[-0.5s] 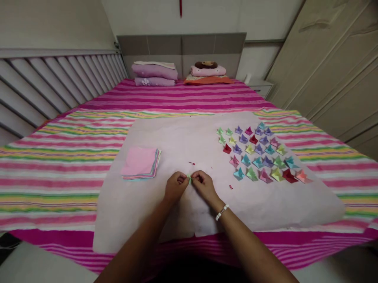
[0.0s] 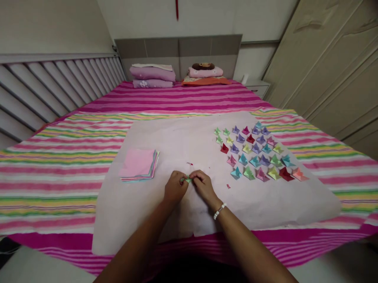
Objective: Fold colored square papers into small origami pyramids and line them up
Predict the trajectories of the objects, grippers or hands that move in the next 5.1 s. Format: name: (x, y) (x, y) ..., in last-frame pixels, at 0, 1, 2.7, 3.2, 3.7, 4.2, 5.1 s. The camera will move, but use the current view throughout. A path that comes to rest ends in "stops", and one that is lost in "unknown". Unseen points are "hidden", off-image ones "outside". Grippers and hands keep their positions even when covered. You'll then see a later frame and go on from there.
small light green origami pyramid: (188, 180) (187, 177) hidden (250, 123) stops

